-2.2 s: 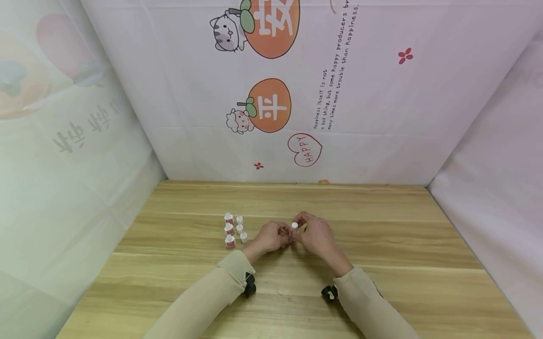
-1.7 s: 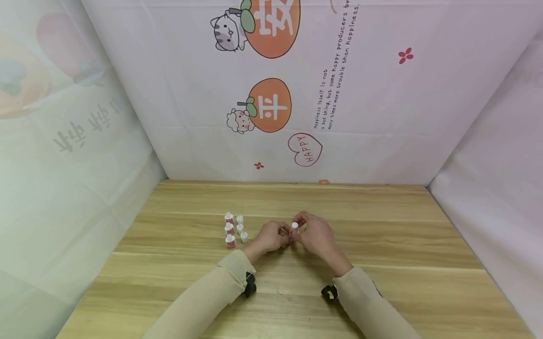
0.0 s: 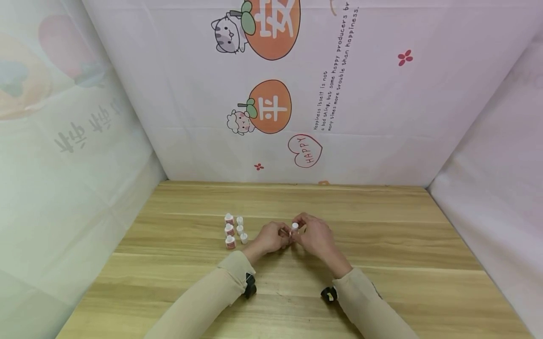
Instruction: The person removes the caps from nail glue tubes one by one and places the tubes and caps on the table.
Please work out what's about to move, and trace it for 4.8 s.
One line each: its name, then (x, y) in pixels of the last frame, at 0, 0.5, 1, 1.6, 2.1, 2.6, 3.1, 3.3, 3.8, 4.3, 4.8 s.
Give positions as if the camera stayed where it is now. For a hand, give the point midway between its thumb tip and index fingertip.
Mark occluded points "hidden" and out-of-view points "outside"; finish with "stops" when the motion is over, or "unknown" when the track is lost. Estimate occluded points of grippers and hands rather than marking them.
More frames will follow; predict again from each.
pink nail glue tube with white neck: (291, 236) (291, 236) (293, 237) (291, 237) (288, 239) (282, 242) (277, 244) (274, 247) (267, 249) (259, 252) (253, 254)
white glue cap with applicator: (295, 227) (295, 225) (296, 220) (303, 216) (303, 223) (295, 229) (289, 232) (286, 234) (278, 238) (269, 242) (262, 244)
left hand: (296, 238) (297, 238) (296, 240) (295, 241) (291, 243) (285, 246) (280, 249) (278, 250) (270, 254) (262, 257) (256, 259)
right hand: (298, 229) (297, 227) (300, 222) (305, 218) (305, 223) (298, 230) (292, 233) (290, 236) (284, 240) (275, 245) (267, 247)

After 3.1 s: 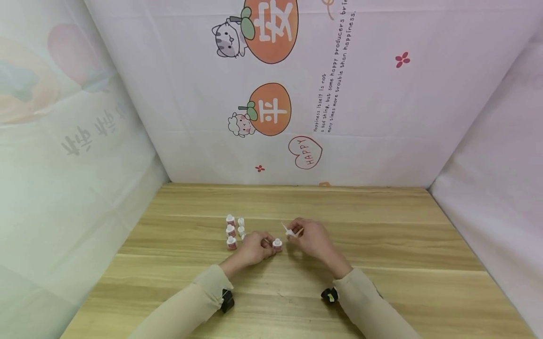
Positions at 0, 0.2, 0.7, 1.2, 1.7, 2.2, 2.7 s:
pink nail glue tube with white neck: (277, 245) (275, 247) (268, 250) (260, 253) (254, 254) (245, 256) (240, 257)
white glue cap with applicator: (289, 233) (287, 235) (278, 238) (270, 242) (263, 244) (255, 247) (251, 248)
left hand: (281, 249) (278, 251) (270, 254) (263, 257) (257, 259) (249, 262) (244, 263)
right hand: (293, 234) (291, 236) (284, 240) (276, 245) (268, 247) (260, 249) (257, 250)

